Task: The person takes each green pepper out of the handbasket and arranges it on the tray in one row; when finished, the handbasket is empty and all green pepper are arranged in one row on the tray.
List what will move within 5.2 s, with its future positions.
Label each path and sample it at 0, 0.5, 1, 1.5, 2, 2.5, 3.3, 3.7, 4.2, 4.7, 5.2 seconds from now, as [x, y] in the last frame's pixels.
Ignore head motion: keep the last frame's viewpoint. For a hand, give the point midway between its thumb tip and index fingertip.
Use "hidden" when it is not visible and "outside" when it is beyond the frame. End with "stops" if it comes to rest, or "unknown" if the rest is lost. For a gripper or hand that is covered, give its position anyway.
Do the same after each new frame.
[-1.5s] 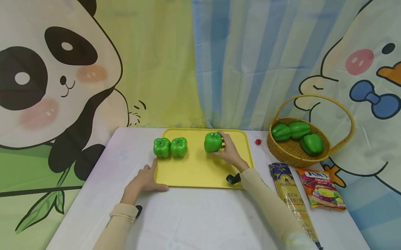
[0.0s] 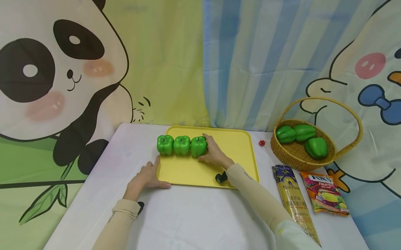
green bell pepper: [316, 148] [316, 148] [316, 148] [316, 148] [316, 148] [314, 147] [315, 147] [313, 147] [310, 147] [307, 149] [306, 149]
right hand: [198, 146] [200, 146] [219, 143] [259, 130] [292, 127] [312, 132] [316, 136] [315, 139] [310, 139] [306, 141] [304, 143]

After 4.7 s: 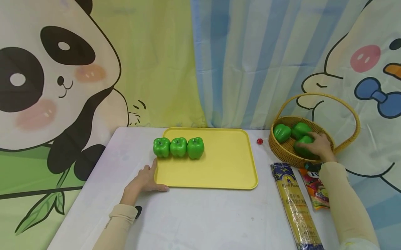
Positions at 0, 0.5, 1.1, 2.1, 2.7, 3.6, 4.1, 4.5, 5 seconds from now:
green bell pepper: [305, 146] [304, 146] [301, 140] [266, 130] [239, 136] [219, 150] [214, 149] stops
right hand: [304, 138] [302, 140] [302, 133] [270, 127] [243, 133] [221, 148] [215, 146] stops

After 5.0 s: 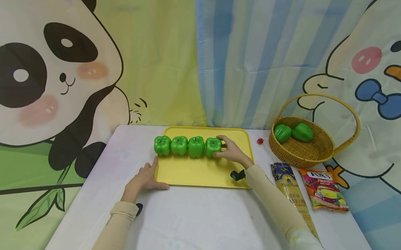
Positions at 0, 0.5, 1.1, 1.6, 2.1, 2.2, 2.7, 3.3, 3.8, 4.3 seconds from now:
right hand: [214, 145] [213, 145] [231, 142] [255, 136] [279, 130] [283, 128] [288, 123] [283, 121] stops

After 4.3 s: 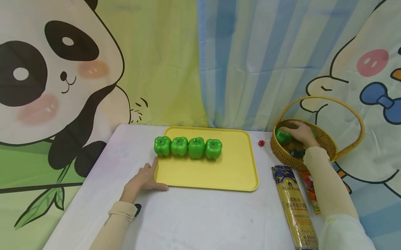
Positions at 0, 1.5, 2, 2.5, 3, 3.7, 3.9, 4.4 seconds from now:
green bell pepper: [284, 136] [285, 136] [288, 134] [290, 131] [284, 131] [264, 136] [258, 138] [246, 143]
right hand: [285, 125] [283, 132] [285, 129] [287, 127] [282, 129] [264, 133] [259, 134] [246, 142]

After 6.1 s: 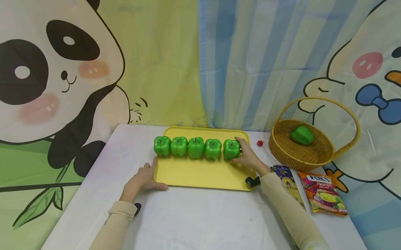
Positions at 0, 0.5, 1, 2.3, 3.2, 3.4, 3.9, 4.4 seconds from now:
right hand: [231, 149] [229, 149] [230, 149] [292, 127] [299, 124] [300, 125] [300, 127] [299, 129]

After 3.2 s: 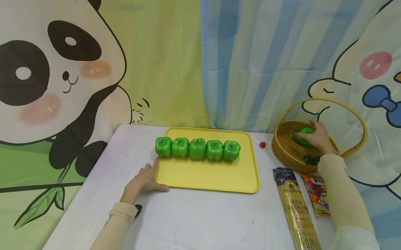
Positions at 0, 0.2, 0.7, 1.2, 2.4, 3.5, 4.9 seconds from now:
green bell pepper: [305, 137] [304, 137] [305, 136] [303, 136] [302, 136] [281, 133] [249, 152]
right hand: [303, 126] [304, 126] [304, 129] [303, 130] [304, 132] [284, 134] [250, 152]

